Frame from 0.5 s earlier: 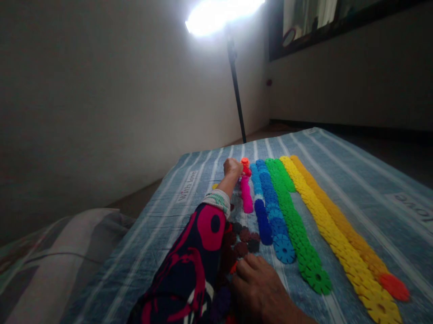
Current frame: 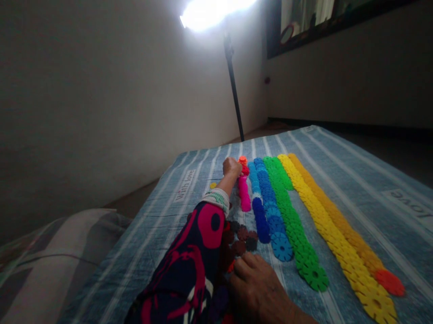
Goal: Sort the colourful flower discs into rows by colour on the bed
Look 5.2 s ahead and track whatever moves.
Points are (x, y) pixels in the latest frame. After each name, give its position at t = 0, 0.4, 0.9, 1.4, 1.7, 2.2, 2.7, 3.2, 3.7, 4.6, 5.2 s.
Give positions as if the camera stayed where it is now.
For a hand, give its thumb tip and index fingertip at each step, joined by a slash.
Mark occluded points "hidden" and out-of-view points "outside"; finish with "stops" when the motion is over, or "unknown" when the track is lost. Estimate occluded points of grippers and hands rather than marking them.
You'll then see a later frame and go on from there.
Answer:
right hand: (224, 287)/(230, 287) (225, 289)/(229, 287) (227, 286)/(233, 291) (233, 284)/(236, 292) (236, 284)/(237, 296) (238, 284)/(238, 299) (237, 285)/(239, 298) (237, 287)/(239, 301) (237, 287)/(239, 303) (231, 289)/(227, 272) (233, 273)/(234, 265)

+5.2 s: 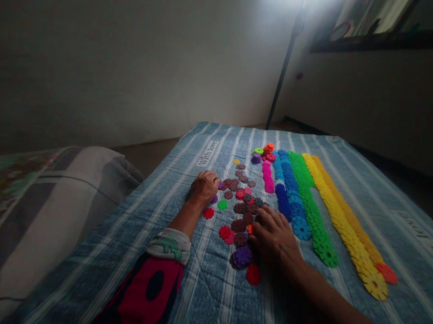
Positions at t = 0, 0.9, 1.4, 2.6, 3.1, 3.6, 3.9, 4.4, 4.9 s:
orange flower disc: (250, 229) (261, 226) (274, 145) hidden (266, 148) (266, 148) (266, 148) (266, 148) (265, 144)
right hand: (252, 234)/(253, 228) (267, 220)/(262, 224) (275, 141)/(276, 146) unknown

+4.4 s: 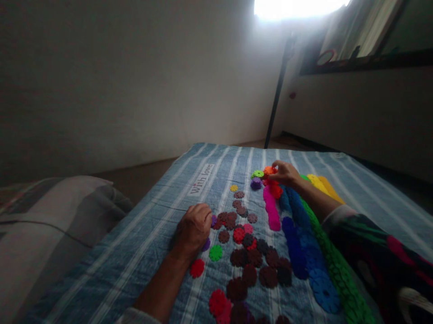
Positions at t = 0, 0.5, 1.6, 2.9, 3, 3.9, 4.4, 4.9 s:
orange flower disc: hidden (273, 183) (273, 183) (275, 177) (278, 172) stops
right hand: (271, 176)/(272, 168) (266, 169)/(267, 164) (266, 170)/(266, 169) (279, 179)/(277, 180) (279, 176)/(277, 177) (278, 169)/(280, 170) (274, 194)/(276, 187) (275, 193)/(279, 190)

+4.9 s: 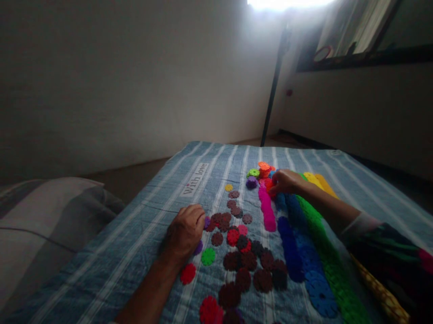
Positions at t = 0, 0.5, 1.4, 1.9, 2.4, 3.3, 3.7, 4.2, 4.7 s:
orange flower disc: (273, 191) (271, 188) (275, 167) (265, 164) (264, 165) (264, 165) (264, 165) (264, 165) hidden
orange flower disc: hidden hidden (270, 191) (270, 191) (270, 191) (270, 190) (270, 190) (269, 189) (269, 163)
right hand: (271, 193)/(275, 190) (270, 190)/(273, 189) (271, 169)/(277, 173) (263, 166)/(269, 167) (270, 161)/(277, 167) (268, 192)/(278, 191) (272, 192)/(277, 191) (273, 193)/(277, 192) (266, 165)/(274, 166)

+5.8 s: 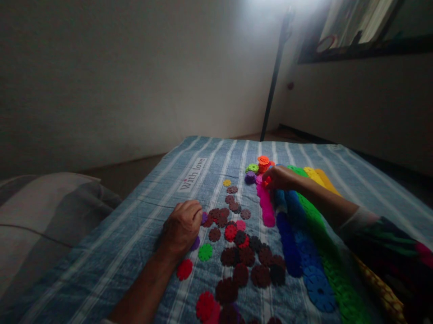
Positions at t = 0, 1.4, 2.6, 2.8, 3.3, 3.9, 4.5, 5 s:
orange flower disc: (266, 182) (255, 169) (255, 168) (255, 168) (263, 157) stops
right hand: (268, 188)/(263, 185) (269, 162)/(272, 163) (259, 170)/(257, 172) (259, 171)/(258, 173) (266, 154)/(267, 158) (269, 165)/(271, 158) (261, 169)/(266, 168) (259, 167)/(267, 169)

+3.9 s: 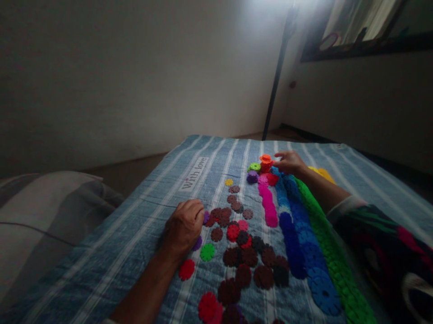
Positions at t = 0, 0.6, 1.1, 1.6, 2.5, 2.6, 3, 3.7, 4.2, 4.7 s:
right hand: (272, 164)/(273, 157) (264, 168)/(269, 167) (262, 166)/(270, 168) (263, 168)/(271, 168) (270, 165)/(278, 166) (272, 165)/(279, 166) (273, 184)/(275, 178) (281, 187)/(281, 183) (271, 224)/(269, 220) outside

